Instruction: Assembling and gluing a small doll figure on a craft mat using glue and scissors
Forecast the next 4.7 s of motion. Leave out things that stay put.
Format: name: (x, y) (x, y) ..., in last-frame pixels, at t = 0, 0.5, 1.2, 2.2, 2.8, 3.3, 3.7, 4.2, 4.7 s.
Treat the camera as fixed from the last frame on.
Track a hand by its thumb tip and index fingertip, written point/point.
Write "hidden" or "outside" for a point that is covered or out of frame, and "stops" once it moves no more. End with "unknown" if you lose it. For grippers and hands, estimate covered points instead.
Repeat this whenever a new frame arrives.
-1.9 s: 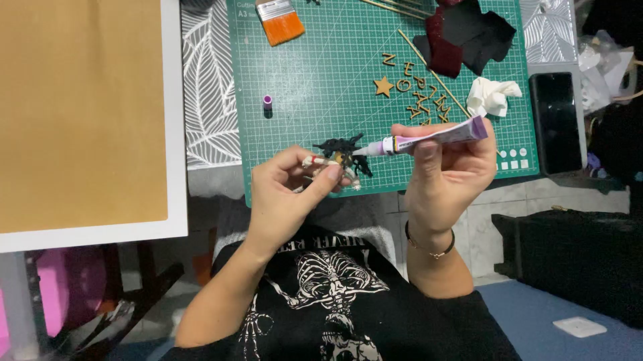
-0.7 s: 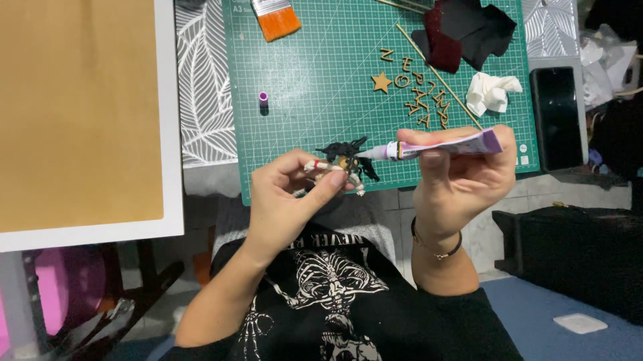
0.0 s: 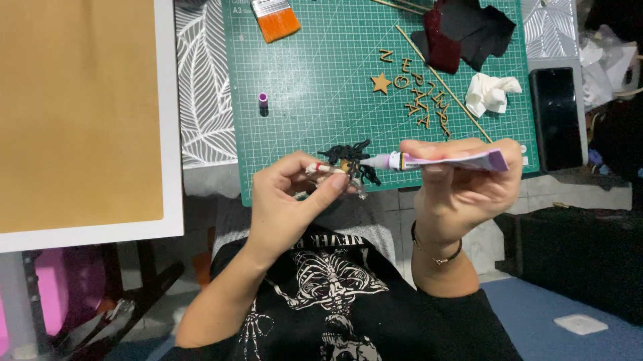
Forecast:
small doll with black yarn hair and shorts: (337, 173) (339, 173) (343, 173) (325, 152) (325, 150) (330, 150) stops
purple and white glue tube: (437, 162) (434, 178) (439, 184) (444, 120) (441, 135) (455, 134) (425, 134) (412, 126) (410, 131)
left hand: (349, 178)/(340, 175) (352, 175)/(343, 174) (353, 178)/(342, 176) (323, 154)/(317, 154) (330, 150)/(323, 150) (332, 150)/(328, 144) (334, 149)/(329, 143) stops
right hand: (428, 164)/(457, 162) (428, 177)/(450, 180) (432, 191)/(452, 186) (461, 122)/(470, 96) (453, 135)/(448, 127) (462, 138)/(457, 129) (426, 137)/(423, 131) (408, 126)/(404, 123) (402, 132)/(402, 129)

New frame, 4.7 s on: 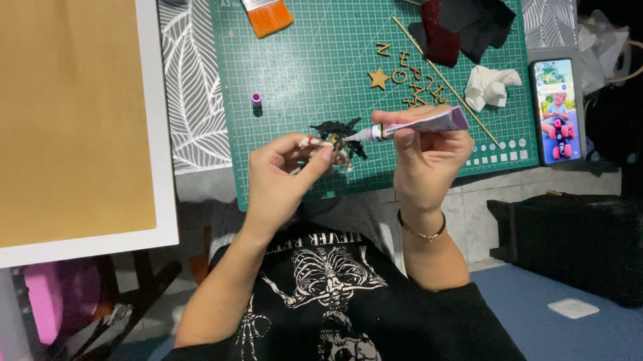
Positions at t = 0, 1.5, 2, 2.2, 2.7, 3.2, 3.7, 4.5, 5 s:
purple and white glue tube: (410, 127) (395, 161) (392, 165) (391, 168) (401, 144) (412, 145) (362, 131) (363, 118) (363, 118)
right hand: (403, 129)/(402, 126) (375, 158)/(389, 159) (373, 163)/(388, 166) (373, 170)/(389, 169) (389, 143)/(399, 142) (402, 144)/(410, 141) (368, 124)/(366, 115) (359, 123)/(360, 117) (341, 152)/(352, 149)

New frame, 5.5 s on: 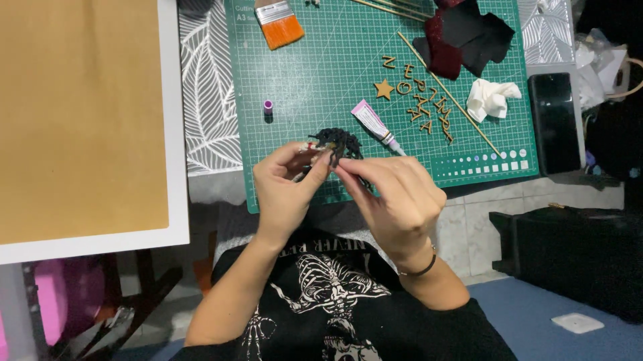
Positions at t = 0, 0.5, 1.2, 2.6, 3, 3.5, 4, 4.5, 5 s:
small doll with black yarn hair and shorts: (331, 152) (331, 154) (331, 155) (332, 161) (333, 163) (334, 164) (333, 164) (334, 162) (338, 167)
left hand: (331, 158)/(324, 153) (333, 157)/(327, 149) (334, 159)/(329, 147) (339, 167)/(330, 150) (340, 169)/(332, 154) (339, 172)/(332, 161) (339, 172)/(335, 159) (339, 170)/(336, 154) (347, 175)/(341, 157)
right hand: (338, 164)/(344, 163) (340, 166)/(341, 166) (340, 170)/(341, 168) (343, 169)/(377, 103) (349, 169)/(379, 119) (352, 168)/(382, 108) (353, 161)/(380, 107) (349, 167)/(403, 121) (356, 168)/(395, 111)

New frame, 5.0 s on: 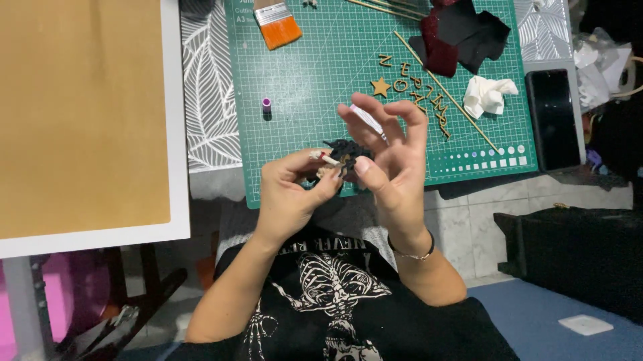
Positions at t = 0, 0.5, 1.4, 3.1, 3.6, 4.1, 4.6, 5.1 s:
small doll with black yarn hair and shorts: (336, 163) (327, 169) (310, 151) stops
purple-handled scissors: hidden hidden hidden outside outside outside (315, 200) (391, 225)
left hand: (345, 172)/(339, 154) (335, 170)/(333, 163) (305, 218)/(302, 206) (248, 267)/(246, 276) (274, 276)/(267, 278) (280, 247)/(284, 242) (335, 208)/(342, 206) (321, 171)/(319, 166)
right hand: (351, 162)/(390, 107) (395, 152)/(410, 114) (357, 152)/(357, 141) outside unknown

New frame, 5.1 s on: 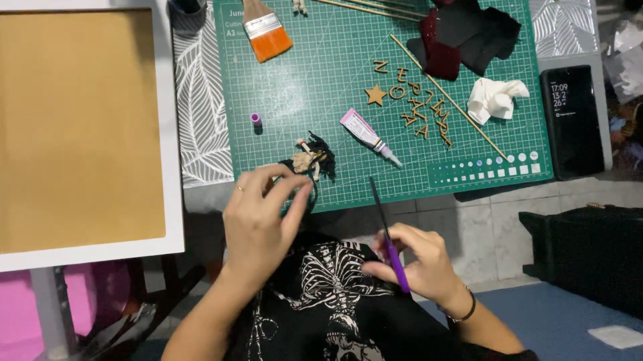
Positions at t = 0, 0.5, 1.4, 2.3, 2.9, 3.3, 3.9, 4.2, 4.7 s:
purple-handled scissors: (389, 241) (360, 242) (347, 227) (342, 218) (337, 211) (337, 210) stops
left hand: (312, 188)/(309, 183) (309, 163)/(305, 162) (304, 162)/(300, 163) (306, 162)/(303, 164) stops
right hand: (365, 273)/(378, 247) (356, 280)/(366, 273) (337, 259)/(352, 260) (331, 247)/(349, 253) (329, 236)/(338, 251) (326, 233)/(337, 250) stops

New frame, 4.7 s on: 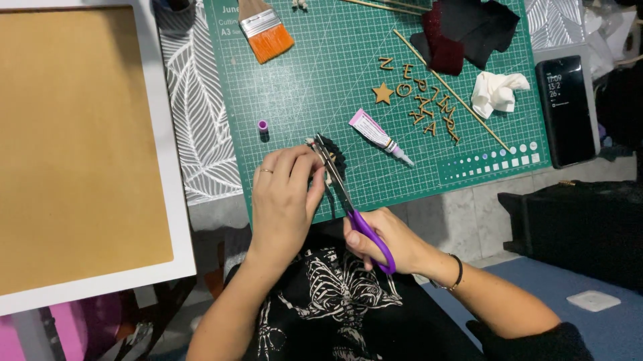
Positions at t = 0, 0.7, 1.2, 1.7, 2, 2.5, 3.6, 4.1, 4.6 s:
small doll with black yarn hair and shorts: (318, 161) (319, 161) (306, 170) stops
purple-handled scissors: (353, 211) (354, 209) (382, 252) (375, 69) (333, 44) (333, 50) stops
strand of black yarn: (332, 203) (332, 203) (273, 202) (206, 79) (206, 41) (178, 58) stops
flat white tissue sheet: hidden hidden hidden hidden hidden hidden outside (170, 248) (365, 231)
left hand: (321, 166)/(317, 169) (322, 166)/(317, 168) (266, 211)/(264, 209) (203, 89)/(198, 92) (194, 46)/(189, 36) (301, 184)/(301, 175) outside unknown
right hand: (341, 236)/(357, 251) (341, 233)/(359, 250) (382, 295)/(397, 275) (372, 114)/(378, 62) (343, 77)/(340, 38) (349, 167)/(342, 168) (335, 198)/(332, 183) (408, 242)/(418, 221) (357, 269)/(364, 206)

